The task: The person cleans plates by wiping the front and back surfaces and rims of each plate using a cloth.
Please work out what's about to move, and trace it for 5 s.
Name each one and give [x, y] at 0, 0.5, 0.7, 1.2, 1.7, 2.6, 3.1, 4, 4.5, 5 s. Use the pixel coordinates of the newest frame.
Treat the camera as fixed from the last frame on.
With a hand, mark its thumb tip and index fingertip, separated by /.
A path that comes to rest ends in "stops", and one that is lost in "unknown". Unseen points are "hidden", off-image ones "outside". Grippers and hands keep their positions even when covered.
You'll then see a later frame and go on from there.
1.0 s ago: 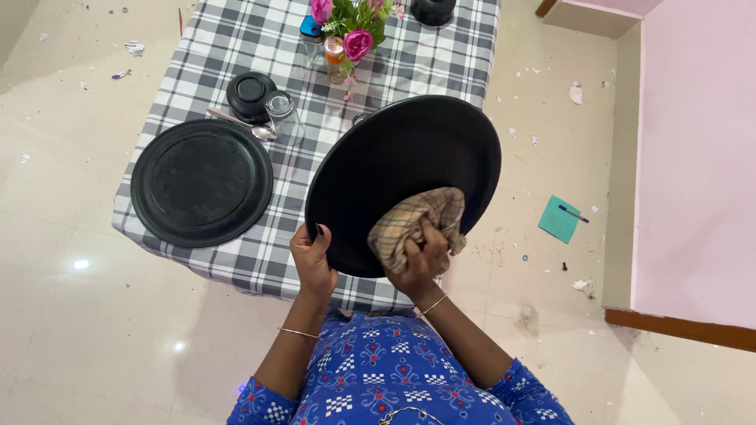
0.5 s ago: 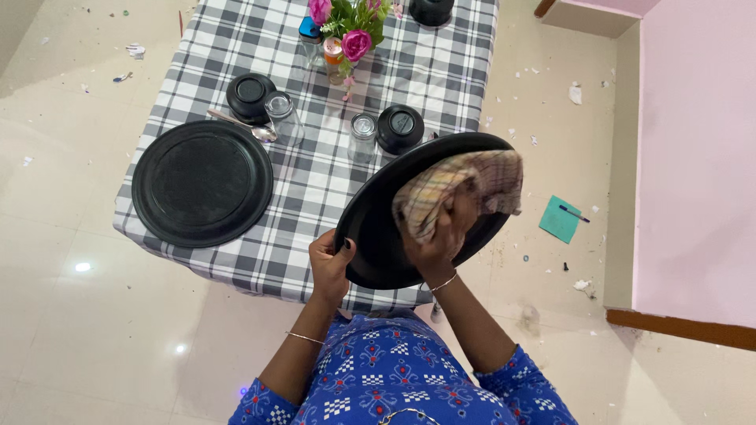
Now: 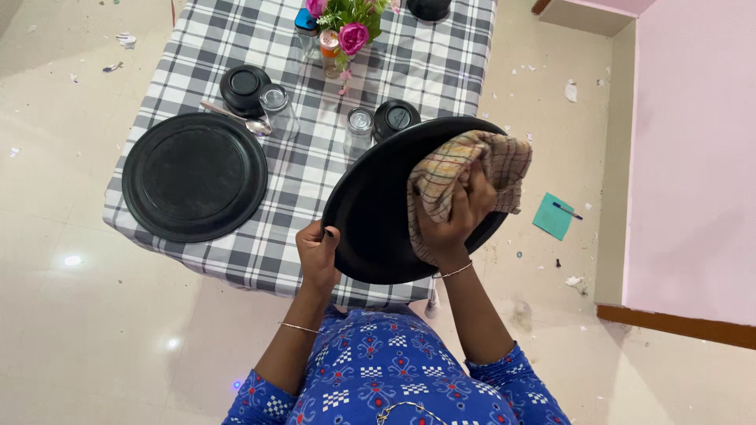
round black plate: [416, 199] [424, 194] [428, 202] [378, 195] [403, 220] [391, 228] [383, 225] stops
beige checked cloth: [469, 181] [398, 230] [452, 200] [455, 230] [476, 233] [423, 253] [433, 256] [394, 253] [373, 265] [322, 284]
left hand: [330, 232]/[335, 247] [336, 237]/[352, 230] [341, 243]/[355, 234] [298, 219]/[309, 234] [343, 240]/[348, 245] [336, 225]/[342, 225] [328, 231]/[344, 232] [328, 239]/[325, 262] [327, 251]/[325, 264] [304, 270]/[306, 280]
right hand: [419, 194]/[446, 177] [370, 263]/[385, 252] [409, 213]/[436, 201] [451, 221]/[478, 206] [469, 226]/[489, 209] [424, 288]/[436, 274] [438, 271]/[441, 246] [397, 268]/[401, 240] [376, 283]/[378, 253] [322, 303]/[332, 269]

